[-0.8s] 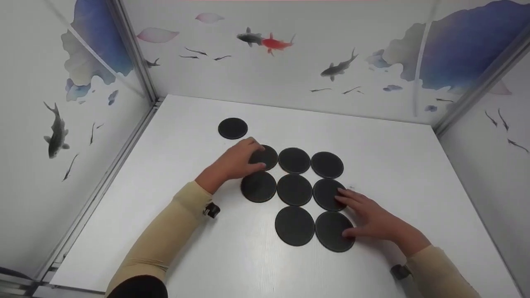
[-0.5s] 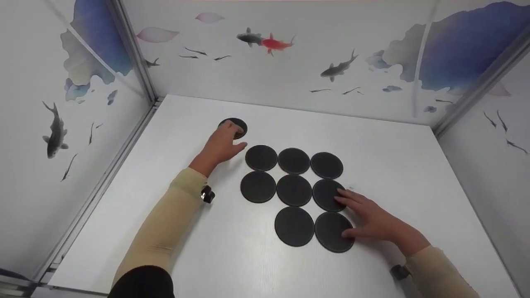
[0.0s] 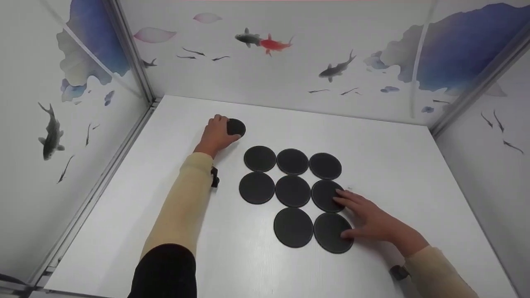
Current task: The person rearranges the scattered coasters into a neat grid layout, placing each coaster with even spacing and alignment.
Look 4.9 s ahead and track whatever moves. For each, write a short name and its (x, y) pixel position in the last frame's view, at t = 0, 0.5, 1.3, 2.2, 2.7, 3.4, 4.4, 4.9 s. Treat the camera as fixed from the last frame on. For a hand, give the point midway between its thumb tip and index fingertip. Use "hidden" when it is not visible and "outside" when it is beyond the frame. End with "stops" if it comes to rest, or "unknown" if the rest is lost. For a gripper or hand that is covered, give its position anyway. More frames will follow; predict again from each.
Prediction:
round black coaster: (232, 129) (232, 128) (233, 133) (239, 133) (243, 135) (249, 144) (256, 162) (257, 172)
left hand: (238, 129) (237, 131) (238, 131) (243, 134) (247, 136) (253, 146) (261, 162) (262, 172)

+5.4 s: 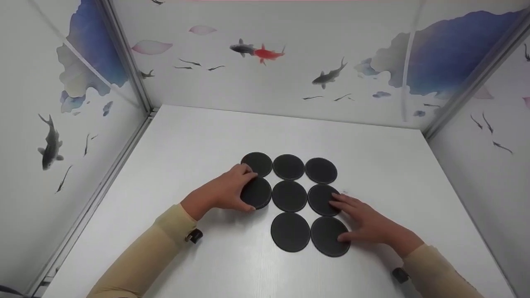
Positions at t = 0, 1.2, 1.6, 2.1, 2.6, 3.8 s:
round black coaster: (254, 193) (254, 219) (254, 225) (254, 228) stops
left hand: (260, 192) (260, 219) (261, 224) (260, 227) stops

